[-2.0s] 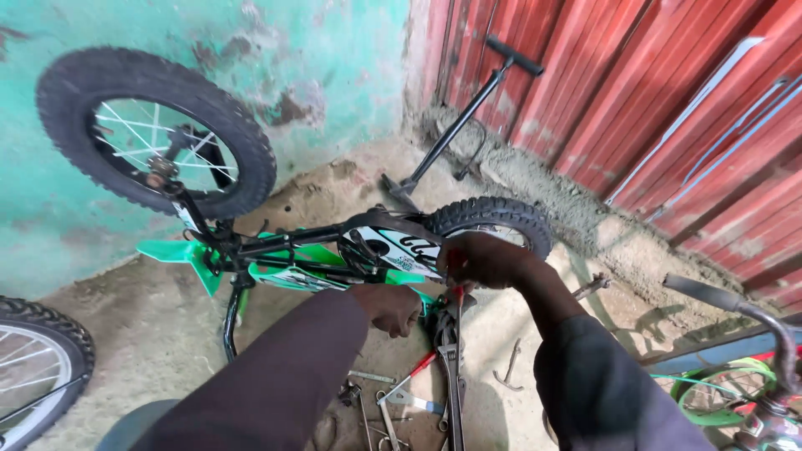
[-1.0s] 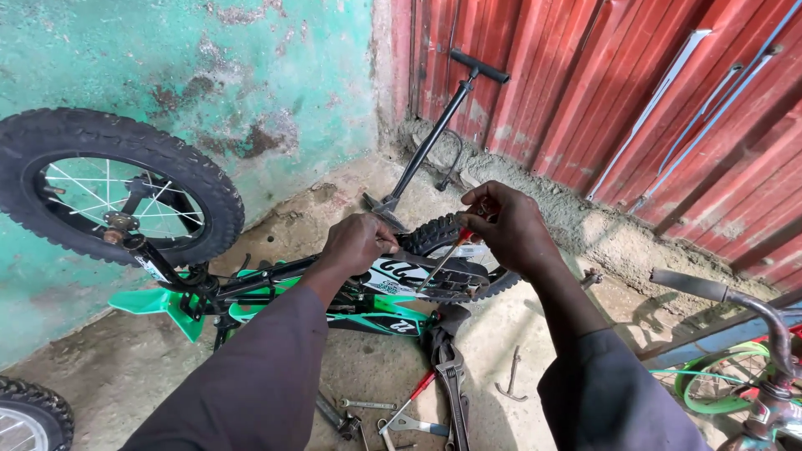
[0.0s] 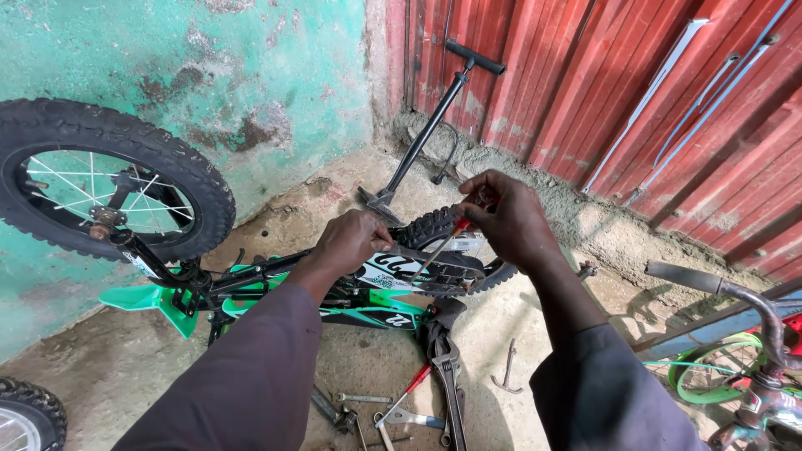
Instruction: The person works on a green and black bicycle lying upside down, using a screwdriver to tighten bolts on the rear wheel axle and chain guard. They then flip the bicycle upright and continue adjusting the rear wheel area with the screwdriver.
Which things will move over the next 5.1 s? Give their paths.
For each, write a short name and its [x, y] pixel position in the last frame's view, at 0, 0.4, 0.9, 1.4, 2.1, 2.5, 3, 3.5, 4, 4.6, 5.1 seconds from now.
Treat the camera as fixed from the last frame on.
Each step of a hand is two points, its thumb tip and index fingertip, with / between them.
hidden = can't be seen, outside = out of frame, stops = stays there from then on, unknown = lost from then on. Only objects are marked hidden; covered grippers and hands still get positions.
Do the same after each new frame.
long red-handled screwdriver: [455, 232] [452, 201] [443, 202] [443, 202] [442, 200] [442, 198] [437, 196] [440, 195] [451, 211] [444, 199] [443, 194]
left hand: [385, 249]/[387, 247] [386, 246]/[389, 243] [386, 247]/[389, 244] [383, 248]/[390, 245] [385, 253]/[390, 249] [383, 251]/[389, 248] [384, 252]/[389, 249] [383, 254]/[387, 250] [383, 255]/[387, 250] [385, 250]/[389, 249] [395, 213]/[403, 209]
right hand: [460, 213]/[462, 195] [463, 178]/[469, 157] [451, 178]/[456, 158] [452, 179]/[457, 159] [449, 179]/[454, 160] [450, 173]/[457, 153] [428, 167]/[464, 159] [440, 159]/[466, 169] [454, 178]/[458, 154] [441, 175]/[443, 174] [442, 168]/[455, 171]

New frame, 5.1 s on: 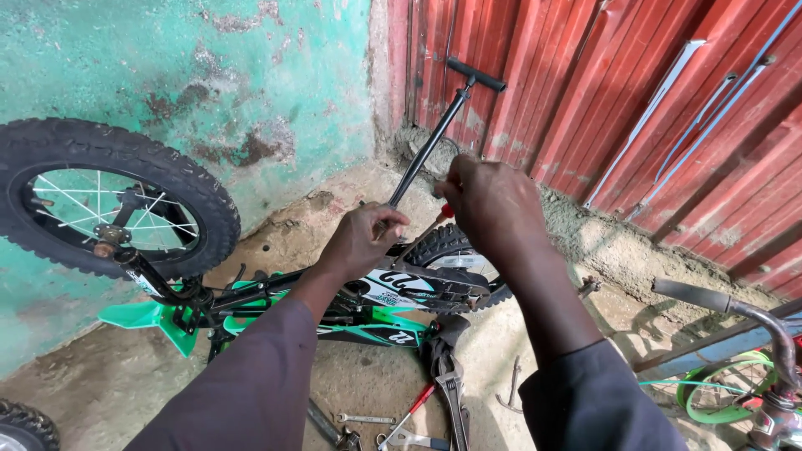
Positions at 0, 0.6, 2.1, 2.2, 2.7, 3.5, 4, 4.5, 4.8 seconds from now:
left hand: [395, 233]/[403, 228] [421, 237]/[426, 234] [440, 250]/[441, 234] [457, 243]/[454, 221] [455, 225]/[463, 210] [455, 226]/[444, 200] [459, 221]/[466, 216] stops
right hand: [442, 189]/[455, 191] [444, 202]/[456, 192] [475, 209]/[494, 208] [468, 203]/[495, 213] [462, 204]/[462, 192] [451, 184]/[468, 183] [460, 186]/[455, 184] [449, 197]/[440, 183] [453, 198]/[471, 202]

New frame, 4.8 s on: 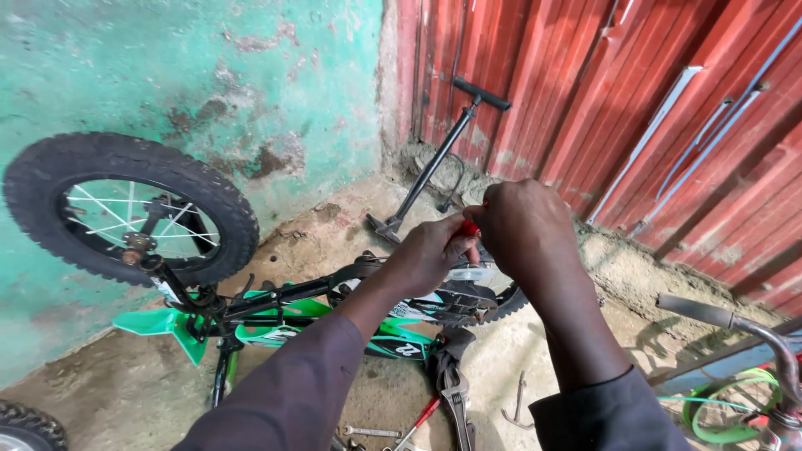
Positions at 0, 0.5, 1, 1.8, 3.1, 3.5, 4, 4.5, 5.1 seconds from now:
long red-handled screwdriver: [466, 229] [453, 224] [468, 235] [472, 256] [457, 249] [454, 240] [454, 248] [452, 246] [463, 248]
left hand: [471, 241]/[479, 237] [461, 236]/[461, 222] [476, 247]/[471, 223] [398, 286]/[390, 267] [404, 293]/[391, 276] [400, 294]/[393, 275] [403, 293]/[395, 277] [403, 287]/[396, 273] [402, 283]/[398, 268]
right hand: [468, 218]/[485, 222] [455, 212]/[463, 196] [471, 216]/[496, 228] [485, 250]/[499, 248] [467, 238]/[470, 239] [473, 233]/[471, 222] [472, 251]/[469, 227] [453, 247]/[469, 241] [468, 244]/[484, 236]

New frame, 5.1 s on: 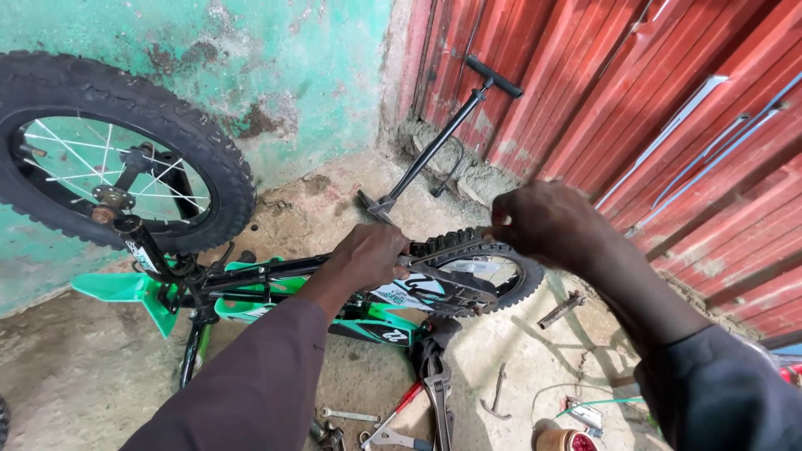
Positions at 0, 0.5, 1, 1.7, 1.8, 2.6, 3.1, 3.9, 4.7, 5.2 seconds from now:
long red-handled screwdriver: [485, 237] [471, 230] [477, 225] [461, 227] [462, 224] [485, 240] [483, 237] [499, 241] [519, 248] [474, 220]
left hand: [410, 266]/[406, 250] [408, 270]/[404, 254] [406, 269]/[402, 256] [407, 268]/[402, 253] [408, 269]/[402, 255] [399, 252]/[380, 258] [409, 251]/[381, 262] [415, 265]/[419, 271] [405, 254]/[400, 260] [411, 255]/[394, 266]
right hand: [493, 233]/[508, 227] [482, 233]/[485, 223] [485, 232]/[489, 223] [479, 227]/[482, 216] [475, 224]/[472, 216] [497, 244]/[495, 235] [497, 245]/[498, 221] [516, 252]/[515, 229] [538, 253]/[526, 242] [479, 220]/[475, 211]

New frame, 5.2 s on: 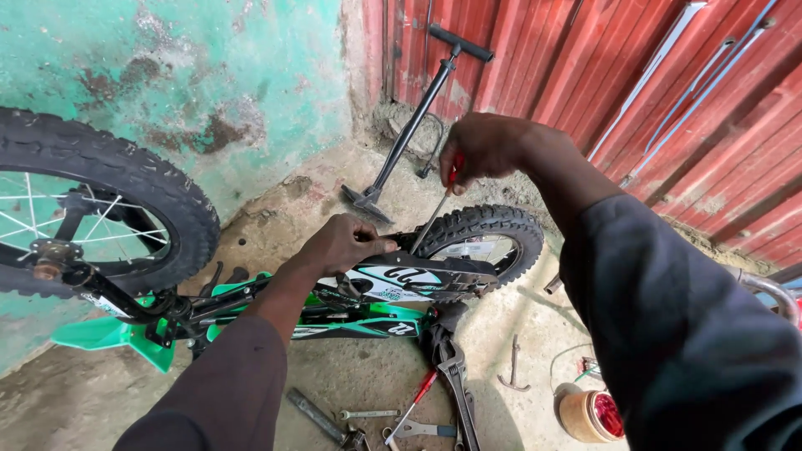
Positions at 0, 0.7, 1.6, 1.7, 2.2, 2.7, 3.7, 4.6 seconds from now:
long red-handled screwdriver: [446, 194] [458, 238] [438, 204] [438, 209] [483, 208] [475, 258] [452, 266] [450, 266]
left hand: [389, 241]/[375, 255] [381, 276]/[378, 256] [375, 276]/[375, 257] [373, 276]/[374, 258] [374, 277]/[373, 261] [371, 280]/[370, 262] [382, 263]/[371, 270] [376, 261]/[372, 263]
right hand: [451, 193]/[447, 184] [485, 198]/[474, 222] [465, 136]/[458, 154] [463, 147]/[457, 168] [553, 163]/[539, 168] [528, 242]/[524, 243] [513, 249]/[497, 267] [503, 249]/[493, 272]

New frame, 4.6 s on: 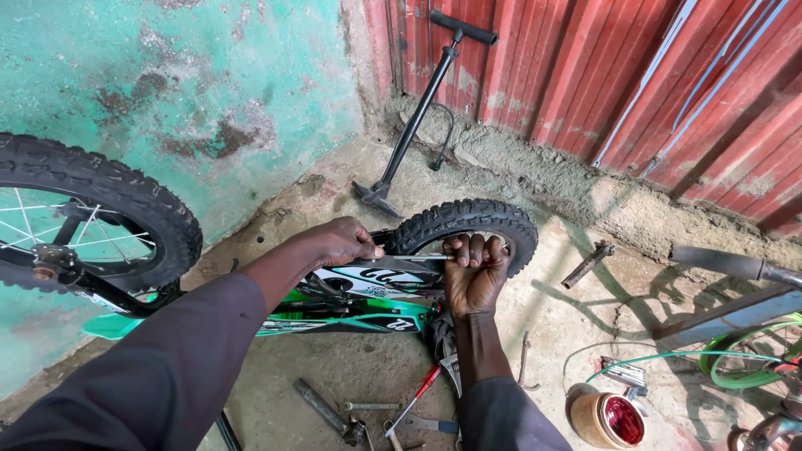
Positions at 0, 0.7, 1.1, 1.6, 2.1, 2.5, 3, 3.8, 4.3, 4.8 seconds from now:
long red-handled screwdriver: [444, 257] [476, 274] [521, 135] [469, 147] [448, 168] [521, 249] [537, 265] [418, 283] [427, 274] [416, 275]
left hand: [376, 253]/[373, 256] [374, 248]/[376, 250] [372, 248]/[378, 251] [368, 245]/[375, 248] [336, 220]/[352, 220] [334, 224]/[339, 207] [384, 270]/[383, 253] [406, 267]/[402, 249] [414, 270]/[417, 268] [403, 262]/[414, 272]
right hand: [499, 239]/[489, 263] [529, 186]/[509, 176] [536, 84]/[506, 134] [478, 104]/[468, 137] [435, 81]/[446, 138] [503, 163]/[515, 219] [522, 186]/[535, 246] [401, 301]/[423, 301] [412, 294]/[433, 297] [402, 277]/[416, 284]

